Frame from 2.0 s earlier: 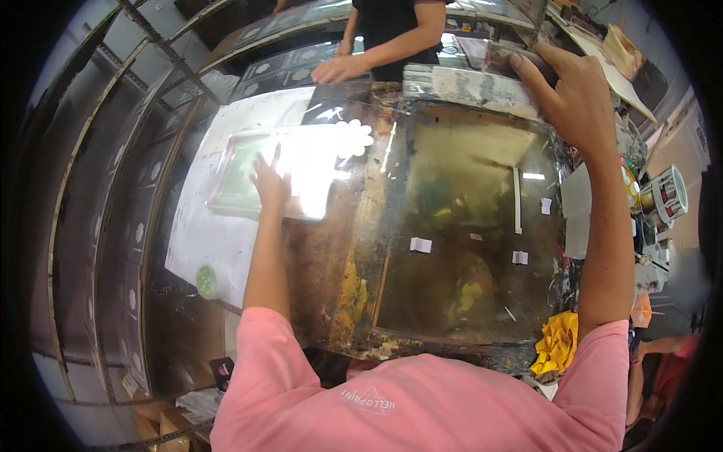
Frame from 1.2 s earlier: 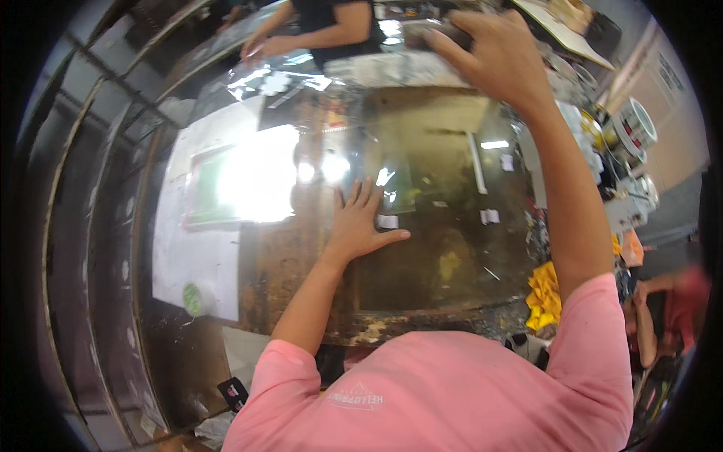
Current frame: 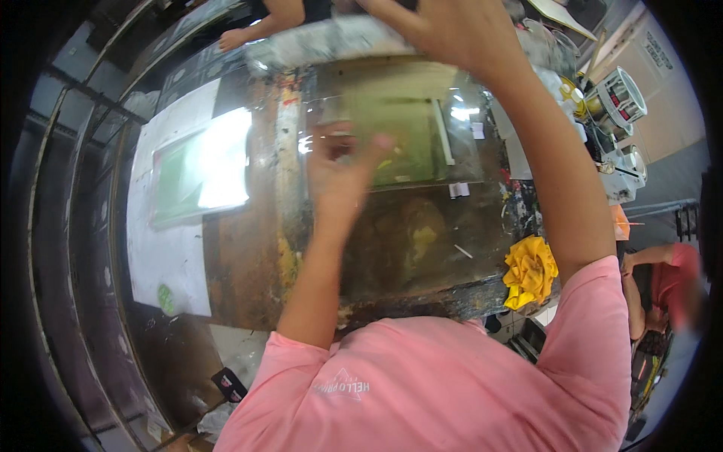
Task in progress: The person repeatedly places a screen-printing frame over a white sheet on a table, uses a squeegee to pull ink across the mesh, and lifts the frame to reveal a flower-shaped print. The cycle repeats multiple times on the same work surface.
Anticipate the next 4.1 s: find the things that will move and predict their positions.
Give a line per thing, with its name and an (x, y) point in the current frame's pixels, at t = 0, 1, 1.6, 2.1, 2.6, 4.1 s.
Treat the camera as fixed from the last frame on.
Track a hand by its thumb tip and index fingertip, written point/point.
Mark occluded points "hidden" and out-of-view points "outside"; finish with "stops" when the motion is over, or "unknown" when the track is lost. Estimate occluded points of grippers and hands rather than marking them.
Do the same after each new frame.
screen-printing frame: (361, 40) (402, 125) (414, 108) (380, 18) (353, 8) (384, 7)
wooden squeegee: hidden (371, 60) (409, 161) outside outside outside
clear plastic sheet: hidden hidden hidden hidden (206, 165) (395, 143)
left hand: (401, 151)/(349, 114) (366, 229)/(315, 182) (347, 182)/(304, 156) (368, 202)/(324, 170) (234, 161)/(216, 152) (472, 219)/(446, 161)
right hand: (371, 2)/outside (365, 70)/(375, 62) (397, 162)/(415, 142) outside outside outside

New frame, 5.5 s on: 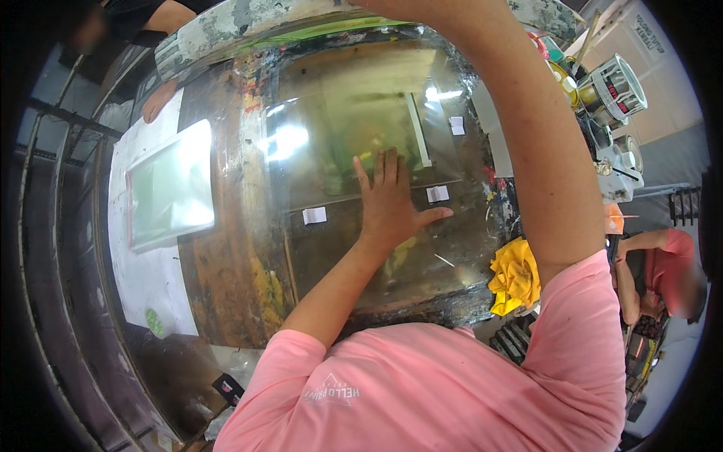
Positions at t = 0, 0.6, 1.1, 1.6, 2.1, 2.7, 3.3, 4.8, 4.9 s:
screen-printing frame: (316, 17) (311, 22) (336, 78) (367, 125) (373, 122) (375, 120) (329, 31) (326, 37) (324, 39)
wooden squeegee: hidden hidden (337, 30) (378, 190) (341, 47) (370, 180) outside stops
clear plastic sheet: hidden hidden hidden hidden hidden hidden (144, 193) (295, 166) (305, 160)
left hand: (448, 214)/(396, 155) (450, 213)/(405, 160) (303, 156)/(277, 134) (343, 236)/(294, 194) (346, 242)/(284, 194) (335, 221)/(278, 184) (340, 206)/(289, 176) (392, 219)/(357, 157) (412, 218)/(377, 154)
right hand: outside outside (330, 40)/(374, 25) (378, 204)/(376, 179) (336, 55)/(348, 45) (367, 185)/(383, 165) outside outside outside

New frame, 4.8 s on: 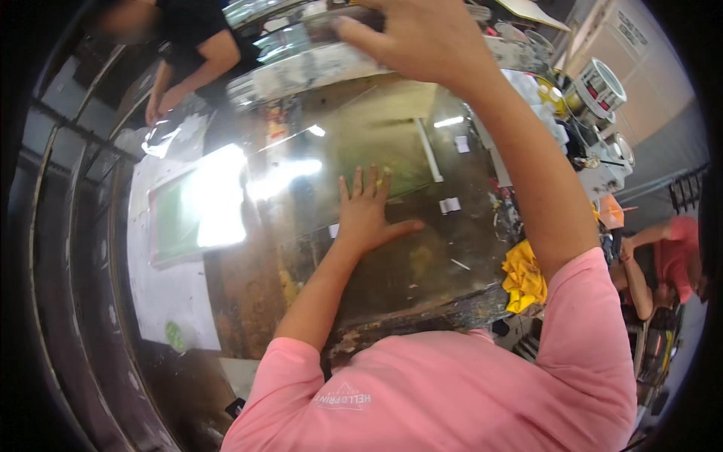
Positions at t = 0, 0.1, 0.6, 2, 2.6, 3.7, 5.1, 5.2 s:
screen-printing frame: (356, 66) (355, 67) (342, 36) (386, 146) (389, 145) (361, 67) (329, 46) (346, 57)
wooden squeegee: (348, 23) (348, 25) (312, 2) (398, 211) (357, 94) (355, 38) (356, 9) (357, 21)
clear plastic sheet: (328, 175) (336, 171) (381, 154) hidden hidden (380, 154) hidden hidden
clear plastic sheet: hidden hidden hidden hidden hidden (186, 202) (228, 190) (269, 180)
left hand: (410, 228)/(375, 174) (427, 227)/(392, 171) (462, 233)/(432, 174) (364, 240)/(319, 213) (367, 248)/(312, 207) (371, 231)/(316, 198) (286, 208)/(268, 194) (344, 223)/(309, 187)
right hand: (354, 28)/(390, 26) (351, 25)/(392, 30) outside/(382, 7) (395, 220)/(401, 202) (355, 100)/(364, 93) (347, 41)/(375, 29) (343, 18)/(378, 5) (342, 23)/(379, 8)

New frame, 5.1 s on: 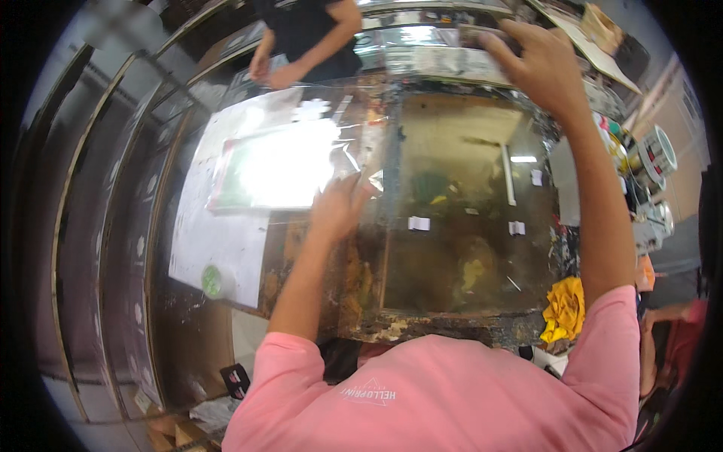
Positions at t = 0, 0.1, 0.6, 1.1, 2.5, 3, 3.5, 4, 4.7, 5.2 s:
screen-printing frame: (463, 62) (475, 76) (484, 69) (479, 59) (473, 165) (474, 159) (481, 122) (459, 80) (456, 86) (469, 83)
wooden squeegee: (491, 40) (491, 50) (463, 29) hidden (465, 131) (471, 183) (490, 93) (492, 80) (493, 62) (494, 59)
clear plastic sheet: (328, 158) (372, 161) (462, 173) (469, 174) hidden hidden (469, 174) (469, 174) hidden hidden
clear plastic sheet: hidden hidden hidden hidden hidden hidden hidden (377, 121) (271, 174) (273, 168)
left hand: (369, 194)/(352, 178) (420, 222)/(393, 182) (521, 251)/(498, 191) (524, 255)/(510, 195) (432, 252)/(396, 204) (433, 243)/(393, 197) (429, 206)/(396, 171) (440, 238)/(408, 191) (261, 172)/(249, 154) (298, 183)/(293, 179)
right hand: (484, 44)/(506, 41) (482, 48)/(506, 44) (478, 27)/(507, 43) (479, 25)/(508, 41) (453, 137)/(462, 131) (466, 192)/(478, 181) (486, 96)/(507, 88) (479, 43)/(517, 62) (489, 64)/(514, 59) (489, 56)/(510, 50)

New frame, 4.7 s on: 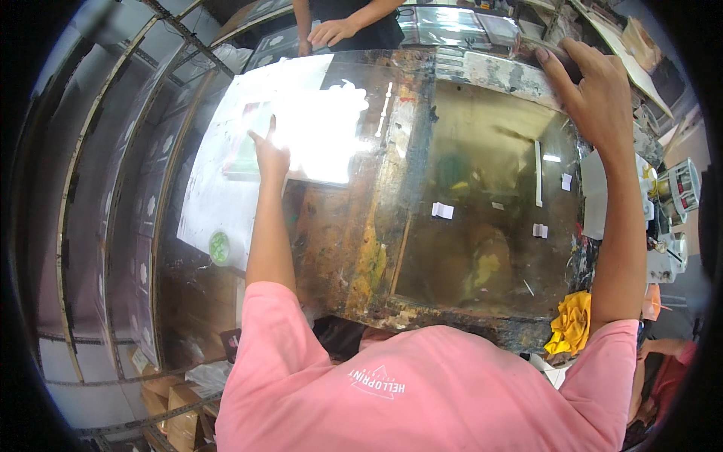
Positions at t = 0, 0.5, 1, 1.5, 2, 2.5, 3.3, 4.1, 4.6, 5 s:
screen-printing frame: (503, 73) (516, 74) (532, 70) (546, 58) (540, 65) (508, 154) (506, 156) (529, 119) (514, 42) (509, 58)
wooden squeegee: (544, 56) (546, 53) (539, 34) (524, 10) (518, 132) (500, 205) (499, 98) (534, 98) (539, 17) (545, 33)
clear plastic sheet: (291, 141) (295, 135) (471, 156) (501, 168) (502, 170) hidden hidden (494, 155) (494, 155) hidden
left hand: (281, 139)/(270, 119) (319, 153)/(314, 148) (514, 240)/(498, 180) (539, 261)/(527, 198) (541, 233)/(523, 176) (460, 227)/(430, 180) (451, 242)/(416, 183) (470, 186)/(421, 133) (416, 132)/(393, 112) (300, 145)/(288, 133)
right hand: (542, 58)/(566, 57) (542, 49)/(562, 48) (534, 31)/(560, 49) (543, 14)/(566, 42) (531, 23)/(561, 40) (499, 214)/(504, 201) (486, 101)/(495, 98) (528, 100)/(550, 98) (537, 11)/(565, 42) (540, 29)/(561, 41)

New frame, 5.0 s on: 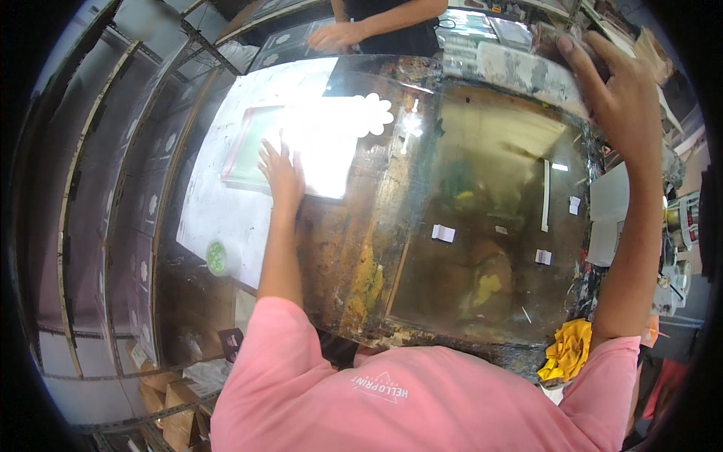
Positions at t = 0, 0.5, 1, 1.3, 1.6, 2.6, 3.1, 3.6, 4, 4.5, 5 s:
screen-printing frame: (525, 77) (537, 89) (549, 97) (552, 81) (546, 75) (548, 123) (541, 150) (549, 121) (551, 107) (547, 101) (513, 174)
wooden squeegee: (567, 51) (565, 61) (558, 58) (535, 34) (541, 49) (555, 87) (554, 118) (553, 89) (552, 66) (559, 63) (497, 241)
clear plastic sheet: (288, 149) (289, 148) (481, 186) (494, 193) (499, 191) (510, 203) (510, 203) (501, 189) (504, 192) (510, 197) hidden
left hand: (300, 154)/(287, 141) (324, 155)/(320, 158) (525, 275)/(518, 207) (536, 290)/(533, 222) (538, 291)/(539, 223) (490, 183)/(434, 125) (436, 199)/(425, 173) (429, 210)/(423, 189) (498, 251)/(489, 213) (521, 244)/(505, 194) (451, 254)/(424, 205)
right hand: (563, 47)/(583, 60) (556, 59)/(580, 62) (551, 52)/(580, 75) (558, 34)/(587, 66) (554, 33)/(588, 70) (546, 81)/(577, 62) (542, 114)/(577, 91) (551, 74)/(586, 79) (551, 59)/(583, 69) (547, 60)/(578, 62) (492, 252)/(504, 238)

